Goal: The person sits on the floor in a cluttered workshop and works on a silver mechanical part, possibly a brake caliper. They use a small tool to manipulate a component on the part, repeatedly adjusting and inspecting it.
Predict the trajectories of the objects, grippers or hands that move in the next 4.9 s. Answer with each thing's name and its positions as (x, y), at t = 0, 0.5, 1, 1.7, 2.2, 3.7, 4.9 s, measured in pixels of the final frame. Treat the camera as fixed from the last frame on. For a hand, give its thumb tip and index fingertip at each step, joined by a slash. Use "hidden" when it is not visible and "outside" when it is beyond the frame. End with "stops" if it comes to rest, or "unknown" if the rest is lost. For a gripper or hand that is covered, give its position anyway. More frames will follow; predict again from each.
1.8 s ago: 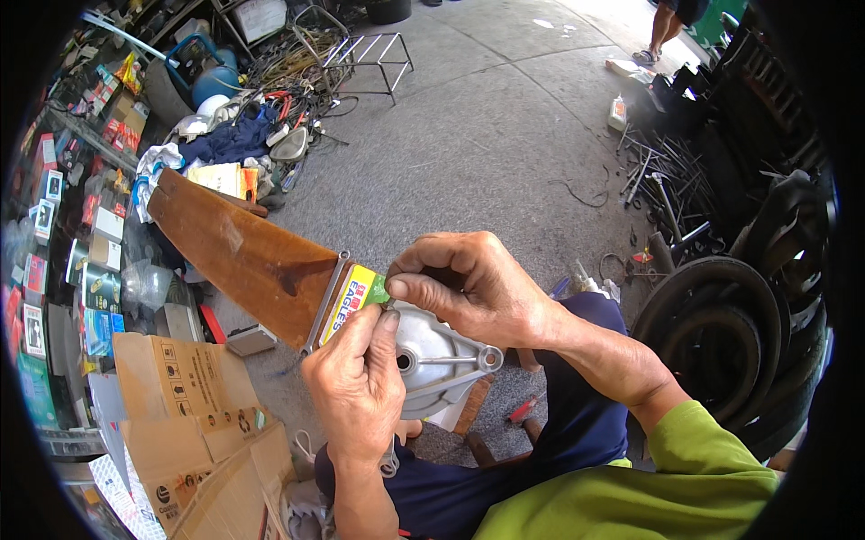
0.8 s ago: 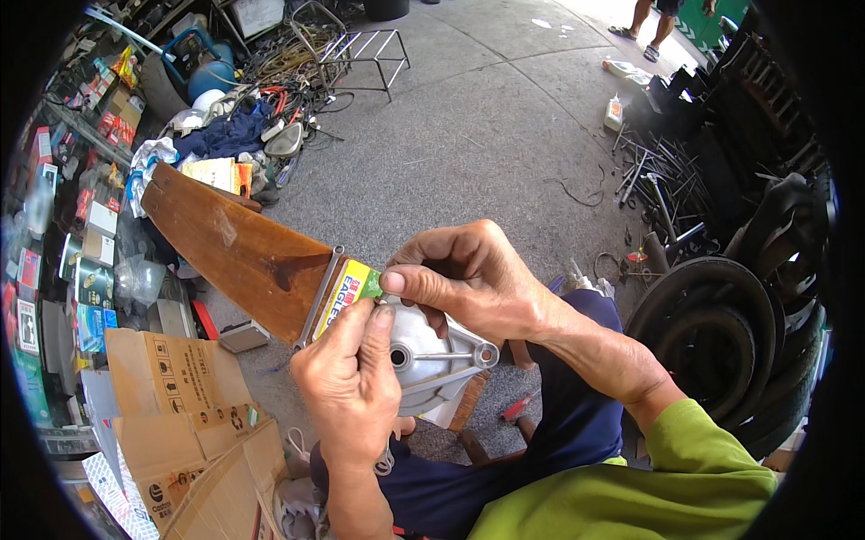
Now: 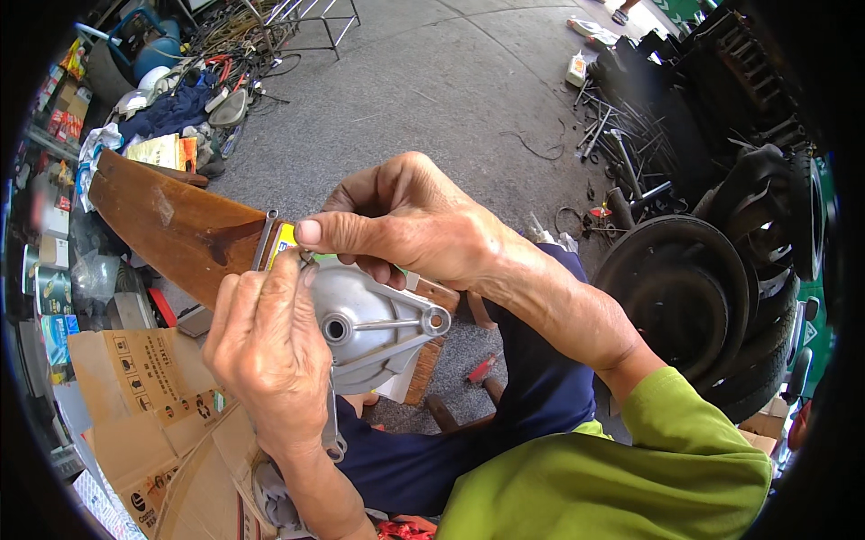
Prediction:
small metal pin: (305, 256) (288, 283) (242, 253) (293, 251) (292, 254) (291, 277) (273, 256)
left hand: (302, 278)/(294, 248) (278, 282)/(305, 300) (232, 273)/(256, 266) (284, 267)/(297, 277) (294, 274)/(287, 269) (288, 292)/(282, 282) (296, 256)/(281, 233)
right hand: (297, 234)/(332, 255) (307, 225)/(311, 233) (319, 197)/(308, 201) (305, 240)/(288, 230) (301, 239)/(290, 225) (306, 284)/(292, 269) (276, 226)/(299, 256)

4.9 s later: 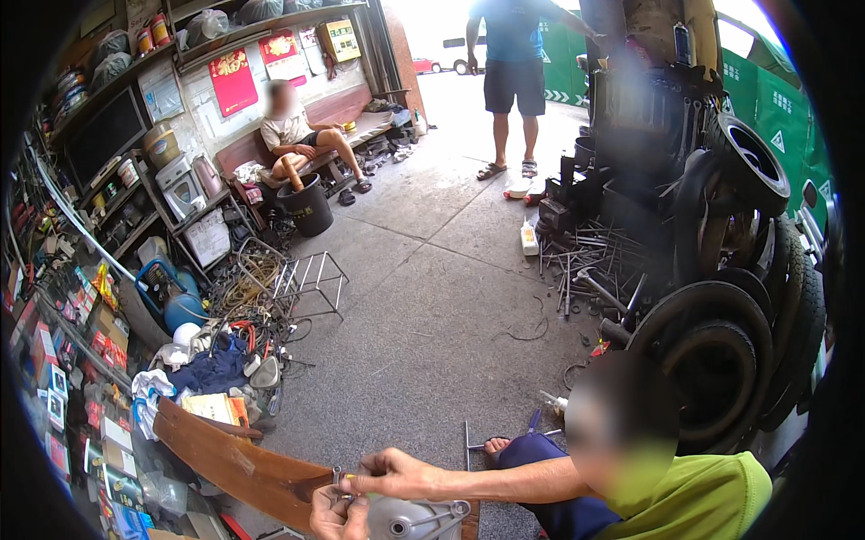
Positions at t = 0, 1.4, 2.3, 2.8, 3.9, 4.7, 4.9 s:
small metal pin: (347, 495) (325, 496) (342, 508) (335, 491) (330, 488) (310, 520) (294, 503)
left hand: (361, 494)/(349, 483) (325, 496)/(329, 489) (334, 493)/(336, 488) (334, 493)/(335, 488) (330, 494)/(334, 490) (287, 506)/(303, 498) (278, 506)/(292, 496)
right hand: (345, 481)/(362, 493) (341, 482)/(366, 491) (342, 489)/(370, 491) (367, 447)/(360, 442) (369, 450)/(362, 459) (353, 465)/(350, 476) (369, 454)/(364, 461)

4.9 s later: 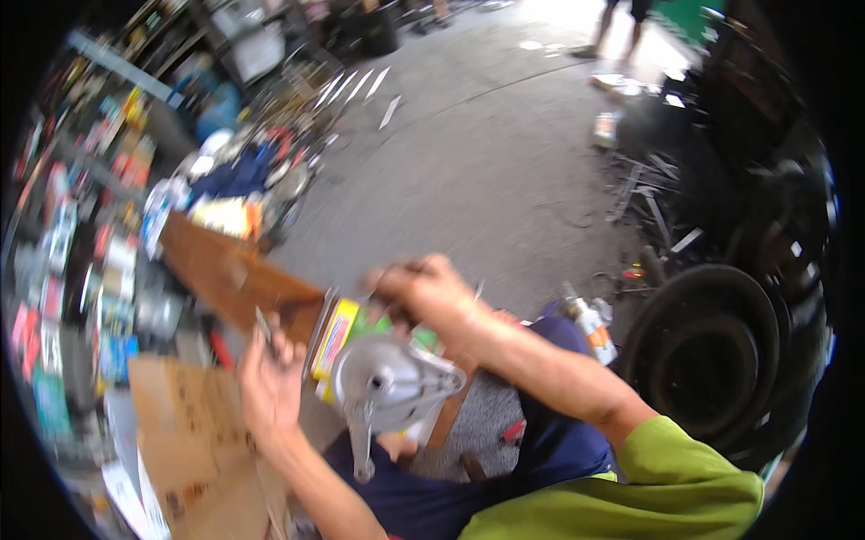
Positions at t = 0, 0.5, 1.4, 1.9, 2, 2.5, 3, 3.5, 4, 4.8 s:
small metal pin: (265, 332) hidden hidden hidden hidden hidden (319, 300) (323, 301) (314, 316) (314, 289)
left hand: (245, 334)/(265, 323) (239, 279)/(247, 265) (180, 323)/(195, 302) (329, 314)/(337, 306) (336, 319)/(341, 307) (333, 313)/(342, 309) (314, 307)/(326, 305) (319, 305)/(328, 300) (304, 296)/(315, 303) (304, 306)/(318, 301)
right hand: (367, 283)/(359, 291) (359, 261)/(345, 275) (374, 237)/(361, 251) (361, 267)/(356, 279) (344, 282)/(353, 290) (329, 301)/(330, 304) (338, 295)/(329, 303) (343, 295)/(327, 294) (337, 307)/(317, 304) (336, 287)/(345, 295)

